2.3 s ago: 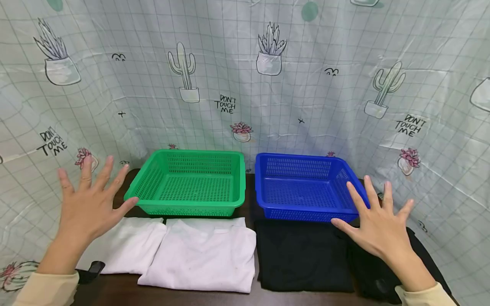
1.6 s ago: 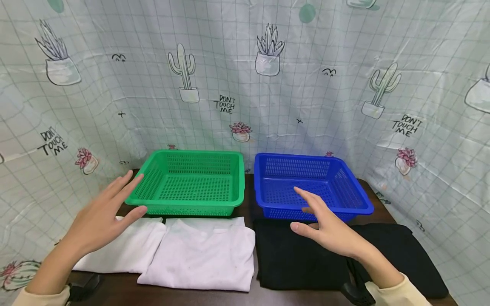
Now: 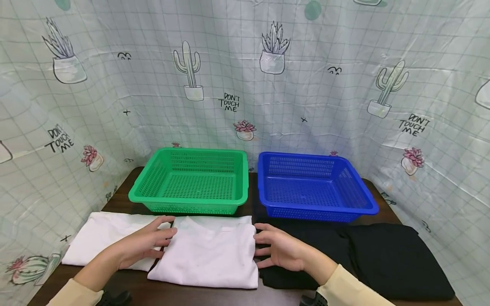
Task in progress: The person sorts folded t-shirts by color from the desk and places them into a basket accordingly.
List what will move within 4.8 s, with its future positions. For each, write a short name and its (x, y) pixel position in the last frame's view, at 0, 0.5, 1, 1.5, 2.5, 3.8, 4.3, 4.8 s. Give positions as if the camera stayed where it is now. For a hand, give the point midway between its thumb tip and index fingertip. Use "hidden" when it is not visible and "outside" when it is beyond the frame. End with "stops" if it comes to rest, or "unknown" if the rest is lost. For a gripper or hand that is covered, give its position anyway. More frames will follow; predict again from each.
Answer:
white folded t-shirt: (208, 252) (210, 251) (210, 250) (210, 250) (197, 242) (193, 167) (194, 172) (195, 175)
left hand: (179, 222) (185, 229) (187, 236) (194, 233) (174, 222) (176, 153) (179, 158) (180, 164)
right hand: (255, 228) (246, 233) (242, 237) (236, 234) (231, 223) (223, 156) (221, 164) (220, 167)

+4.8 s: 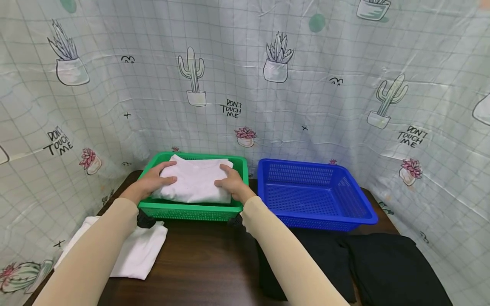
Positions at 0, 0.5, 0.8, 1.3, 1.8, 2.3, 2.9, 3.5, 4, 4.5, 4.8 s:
white folded t-shirt: (195, 180) (193, 185) (192, 188) (193, 189) (196, 188) (195, 189) (198, 189) (205, 193) stops
smaller white folded t-shirt: (128, 248) (128, 248) (128, 248) (128, 248) (128, 248) (128, 248) (128, 248) (128, 248) (128, 248) (126, 248) (143, 249)
left hand: (180, 169) (181, 176) (181, 180) (181, 185) (181, 185) (182, 186) (180, 183) (129, 179) (102, 218) (102, 228) (110, 231)
right hand: (220, 173) (217, 180) (215, 183) unknown

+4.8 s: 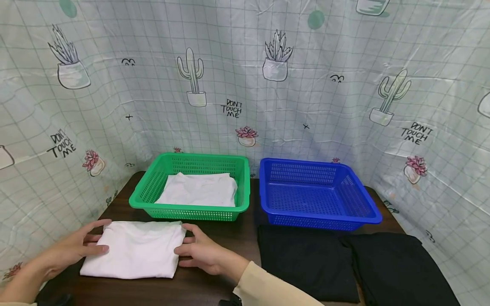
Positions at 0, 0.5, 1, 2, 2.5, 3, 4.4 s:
smaller white folded t-shirt: (137, 249) (141, 251) (142, 250) (141, 222) (173, 178) (191, 172) (197, 184)
left hand: (113, 231) (125, 236) (131, 238) (121, 207) (153, 167) (174, 161) (185, 175)
right hand: (181, 236) (172, 237) (169, 237) (178, 206) (203, 167) (216, 164) (219, 180)

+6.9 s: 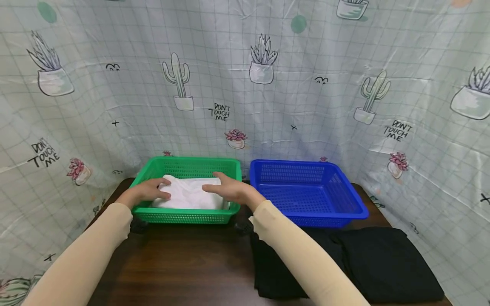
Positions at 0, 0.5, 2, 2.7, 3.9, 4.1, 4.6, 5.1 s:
black folded t-shirt: (299, 261) (299, 261) (299, 261) (298, 262) (294, 264) (302, 258) (323, 200) (314, 187)
left hand: (174, 189) (191, 185) (266, 247) (274, 249) (278, 256) (285, 250) (305, 192) (298, 178)
right hand: (211, 179) (272, 200) (335, 243) (325, 244) (311, 245) (320, 238) (342, 188) (330, 178)

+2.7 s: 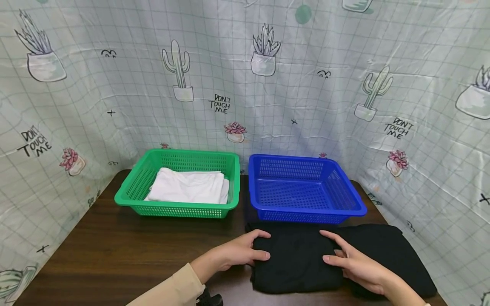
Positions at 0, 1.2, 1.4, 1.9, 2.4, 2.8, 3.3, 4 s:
black folded t-shirt: (296, 258) (292, 259) (301, 253) (324, 196) (313, 184) (303, 186) (293, 187) (290, 189)
left hand: (272, 245) (276, 251) (284, 245) (305, 187) (298, 174) (288, 177) (279, 178) (277, 184)
right hand: (323, 240) (309, 241) (320, 234) (343, 184) (329, 174) (320, 178) (310, 181) (307, 186)

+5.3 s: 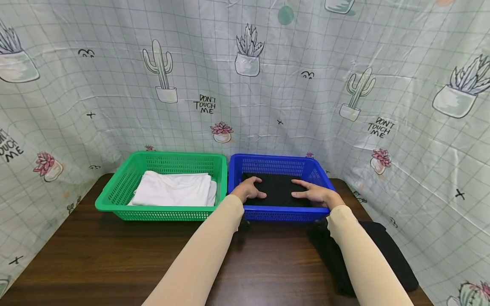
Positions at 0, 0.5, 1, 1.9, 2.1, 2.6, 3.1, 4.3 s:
black folded t-shirt: (362, 258) (362, 258) (362, 258) (362, 258) (362, 258) (362, 258) (362, 258) (351, 262)
left hand: (265, 188) (267, 186) (267, 188) (285, 189) (299, 198) (318, 235) (322, 249) (331, 250)

